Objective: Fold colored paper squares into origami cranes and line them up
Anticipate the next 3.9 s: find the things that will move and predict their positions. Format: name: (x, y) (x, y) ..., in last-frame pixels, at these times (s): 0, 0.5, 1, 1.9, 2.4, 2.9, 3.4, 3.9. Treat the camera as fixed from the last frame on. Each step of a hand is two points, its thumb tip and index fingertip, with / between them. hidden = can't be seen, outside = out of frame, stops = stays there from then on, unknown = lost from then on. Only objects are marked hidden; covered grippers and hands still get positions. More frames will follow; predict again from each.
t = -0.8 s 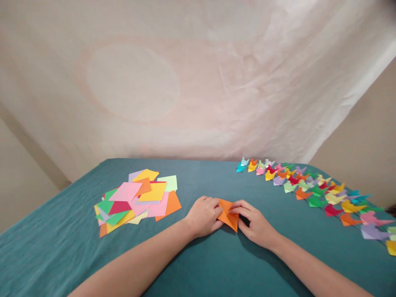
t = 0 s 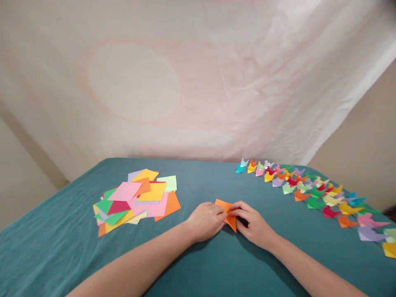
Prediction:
left hand: (227, 222)/(228, 219) (224, 215)/(226, 219) (225, 215)/(221, 220) (236, 235)/(231, 218) stops
right hand: (238, 220)/(228, 218) (234, 214)/(231, 217) (234, 213)/(235, 219) (231, 211)/(236, 216) stops

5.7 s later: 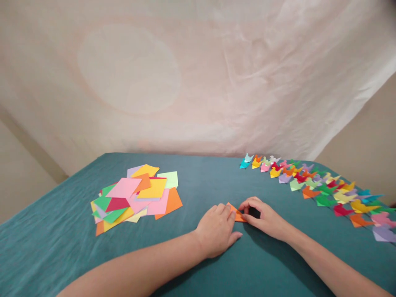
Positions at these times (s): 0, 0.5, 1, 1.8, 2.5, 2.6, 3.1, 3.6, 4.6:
left hand: (243, 236)/(236, 213) (239, 233)/(237, 213) (240, 235)/(235, 213) (240, 236)/(235, 212) (240, 236)/(235, 212) (240, 236)/(235, 211) (240, 238)/(233, 218) (239, 240)/(234, 221) (215, 237)/(211, 229)
right hand: (244, 214)/(240, 213) (245, 221)/(233, 219) (245, 224)/(233, 221) (254, 225)/(245, 224) (253, 221)/(249, 223) (247, 220)/(241, 217) (240, 223)/(235, 220) (240, 227)/(236, 222) (243, 225)/(239, 222)

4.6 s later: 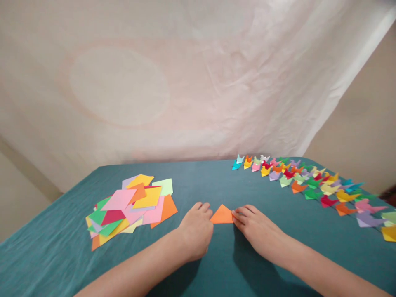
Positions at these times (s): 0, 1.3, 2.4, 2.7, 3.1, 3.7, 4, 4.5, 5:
orange paper square: (222, 215) (225, 215) (227, 214) (226, 213) (228, 210) (227, 209) stops
left hand: (210, 240)/(206, 233) (227, 224)/(224, 205) (216, 216)/(223, 220) (214, 214)/(221, 216) (220, 217)/(224, 216) (223, 215)/(224, 215) (221, 211)/(224, 211) (218, 206)/(220, 200) (237, 239)/(234, 214)
right hand: (237, 226)/(233, 223) (246, 220)/(245, 226) (237, 210)/(236, 209) (238, 211)/(232, 212) (239, 209)/(232, 211) (231, 223)/(226, 216) (234, 218)/(229, 219) (235, 208)/(235, 212) (233, 208)/(233, 212)

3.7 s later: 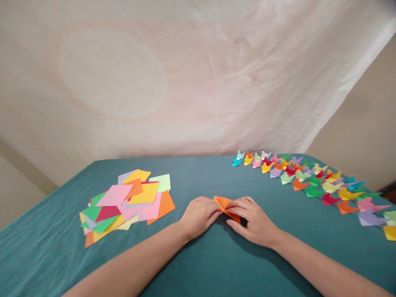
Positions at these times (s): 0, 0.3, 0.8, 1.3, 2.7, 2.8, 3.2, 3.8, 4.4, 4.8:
left hand: (221, 213)/(223, 213) (220, 209)/(223, 209) (217, 204)/(220, 197) (236, 238)/(233, 212) (237, 241)/(231, 212) unknown
right hand: (230, 222)/(225, 215) (233, 217)/(228, 217) (234, 206)/(234, 210) (233, 206)/(233, 210) (235, 204)/(234, 206) (235, 203)/(234, 206) (235, 203)/(234, 206) (236, 202)/(235, 206) (239, 202)/(235, 202) (243, 205)/(232, 206)

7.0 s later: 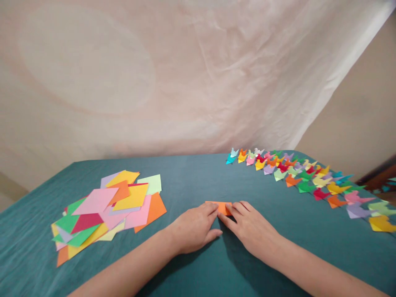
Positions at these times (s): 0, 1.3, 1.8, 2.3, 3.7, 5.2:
left hand: (222, 235)/(224, 214) (220, 233)/(219, 217) (209, 223)/(208, 219) (214, 216)/(211, 207) (211, 210)/(219, 204) (208, 213)/(212, 214)
right hand: (230, 225)/(220, 215) (232, 225)/(227, 219) (234, 222)/(229, 219) (228, 213)/(223, 202) (230, 209)/(226, 211) (239, 207)/(227, 209)

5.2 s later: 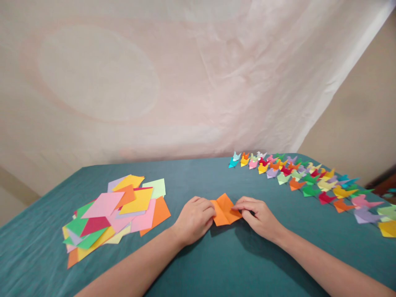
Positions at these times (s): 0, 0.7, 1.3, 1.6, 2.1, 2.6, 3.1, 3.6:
left hand: (212, 217)/(216, 218) (217, 217)/(218, 216) (215, 208)/(216, 204) (231, 235)/(231, 211) (236, 251)/(232, 216) (235, 250)/(232, 215) (235, 249)/(232, 215) (234, 246)/(231, 214)
right hand: (243, 210)/(231, 212) (236, 213)/(230, 214) (233, 208)/(234, 215) stops

